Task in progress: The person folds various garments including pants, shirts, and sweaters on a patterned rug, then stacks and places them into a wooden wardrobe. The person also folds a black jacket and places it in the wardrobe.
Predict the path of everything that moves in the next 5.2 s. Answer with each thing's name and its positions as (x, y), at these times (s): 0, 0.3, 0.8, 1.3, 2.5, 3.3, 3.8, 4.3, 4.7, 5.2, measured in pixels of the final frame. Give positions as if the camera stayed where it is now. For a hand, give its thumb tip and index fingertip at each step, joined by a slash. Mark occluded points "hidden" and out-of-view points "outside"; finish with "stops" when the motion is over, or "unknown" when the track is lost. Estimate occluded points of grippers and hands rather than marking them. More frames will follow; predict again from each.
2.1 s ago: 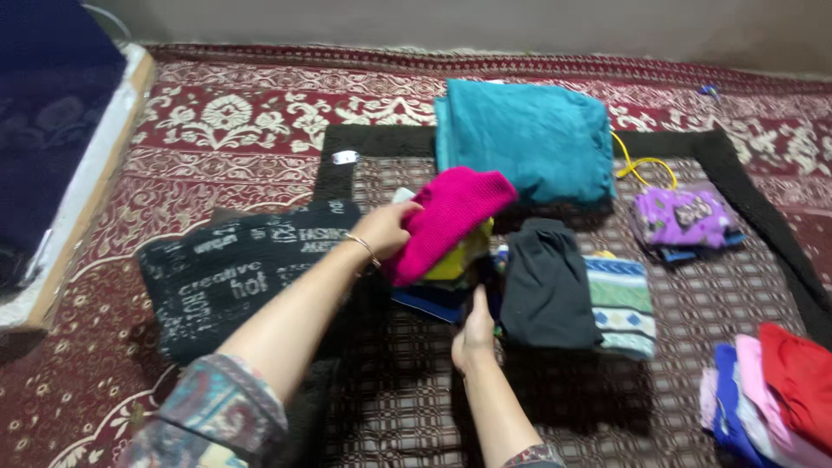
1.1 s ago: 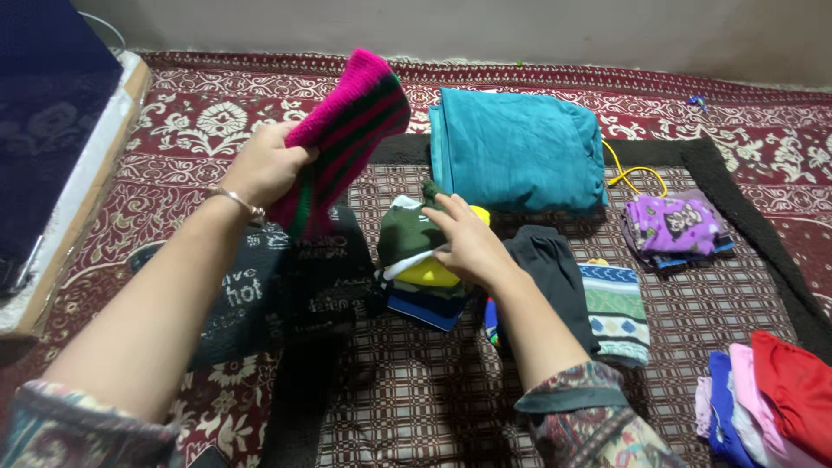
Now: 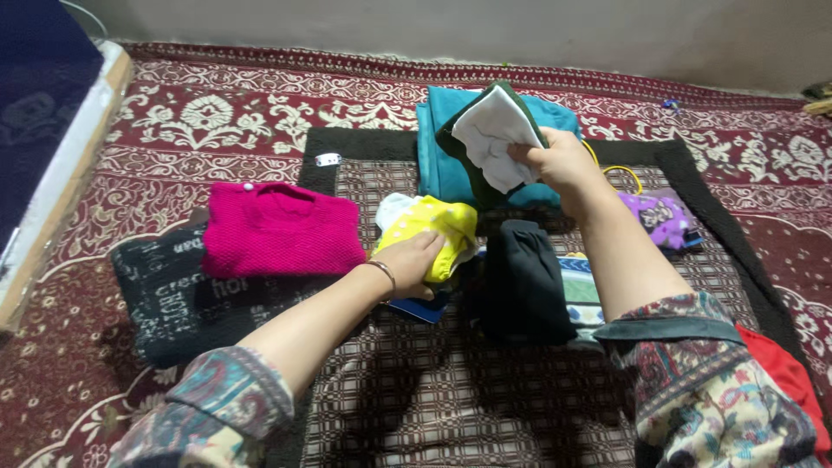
yellow cloth diaper with snaps: (432, 234) (437, 228) (433, 184) (246, 115) (250, 203) stops
dark green garment: (478, 169) (503, 190) (507, 184) (343, 77) (367, 197) stops
small white garment: (497, 137) (526, 172) (533, 173) (318, 125) (313, 228) stops
green camouflage garment: hidden (477, 270) (477, 270) (477, 270) (433, 220) (513, 162) (519, 170) (545, 135) (471, 139) (385, 116)
mustard brown garment: hidden hidden hidden hidden hidden (431, 254) (426, 242) (386, 142) (381, 125) (293, 108)
navy pants with white stripes: hidden hidden hidden hidden hidden hidden hidden (436, 188) (411, 139) (319, 112)
blue and navy polo shirt: (419, 306) (419, 306) (419, 306) (419, 306) (419, 306) (419, 306) (419, 306) (419, 306) (419, 306) (425, 256)
left hand: (432, 296)/(444, 235) (435, 273)/(447, 233) (414, 201)/(424, 186) (246, 186)/(269, 132) (408, 252)/(414, 240) (415, 253)/(427, 224) (419, 271)/(434, 239) (410, 168)/(425, 179) (424, 148)/(438, 172) (354, 118)/(360, 135)
right hand: (510, 151)/(506, 146) (537, 184)/(531, 177) (540, 183)/(536, 177) (378, 166)/(378, 148) (440, 266)/(426, 245) (539, 169)/(530, 142) (547, 174)/(537, 150) (555, 142)/(556, 124) (440, 186)/(447, 138) (434, 208)/(430, 203)

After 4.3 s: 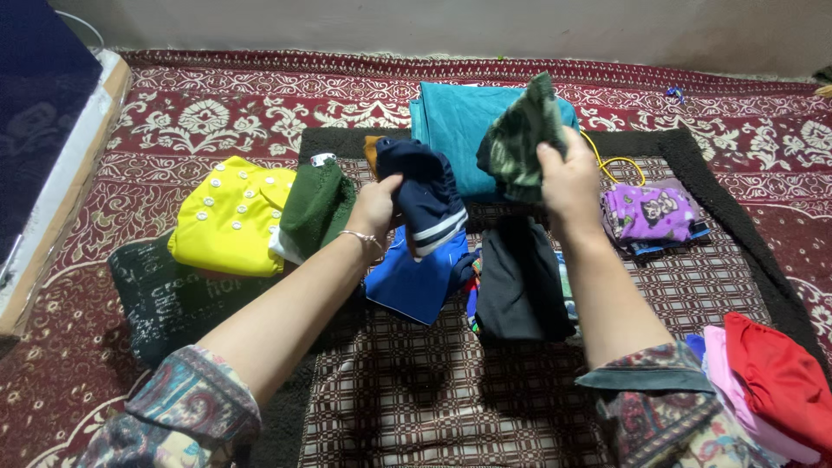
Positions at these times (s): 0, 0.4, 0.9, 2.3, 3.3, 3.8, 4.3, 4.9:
green camouflage garment: (523, 140) (444, 147) (359, 127) hidden hidden (420, 293) stops
mustard brown garment: (373, 151) (363, 135) (275, 121) (422, 261) (424, 253) (451, 195) (457, 229) (450, 227)
navy pants with white stripes: (425, 195) (394, 148) (303, 124) (430, 313) (428, 307) (436, 251) (422, 208) (509, 180)
blue and navy polo shirt: (416, 276) (416, 276) (410, 266) (590, 150) (623, 144) (636, 143) (667, 155) (563, 286)
left hand: (398, 176)/(413, 187) (408, 156)/(423, 180) (338, 128)/(346, 145) (407, 302)/(422, 284) (411, 294)/(413, 289) (424, 226)/(424, 218) (414, 178)/(408, 180) (481, 155)/(474, 155)
right hand: (540, 145)/(540, 127) (425, 194)/(431, 146) (422, 215)/(419, 211) (612, 154)/(610, 147) (644, 150)/(642, 145) (656, 151)/(651, 145) (656, 183)/(666, 150) (600, 249)/(573, 236)

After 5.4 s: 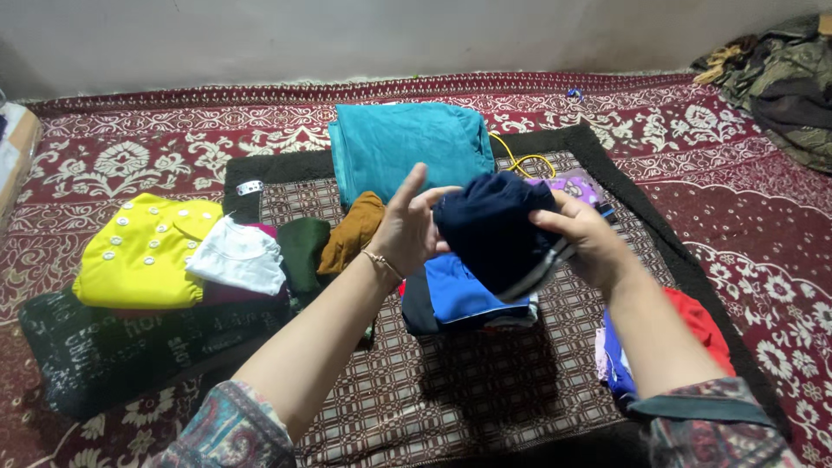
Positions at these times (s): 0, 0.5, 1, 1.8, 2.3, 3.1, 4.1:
navy pants with white stripes: (501, 231) (497, 221) (477, 273) (480, 265) (483, 251) (516, 185) (592, 229)
blue and navy polo shirt: (462, 292) (462, 292) (462, 292) (446, 229) (455, 253) (515, 224) (609, 186)
left hand: (429, 182)/(461, 196) (471, 218)/(470, 208) (459, 271)/(420, 256) (462, 249)/(455, 258) (464, 230)/(470, 247) (476, 180)/(494, 188) (578, 239)/(567, 200)
right hand: (535, 214)/(519, 197) (536, 226)/(534, 192) (505, 264)/(517, 267) (506, 253)/(497, 263) (515, 241)/(504, 260) (573, 230)/(519, 261) (615, 237)/(611, 221)

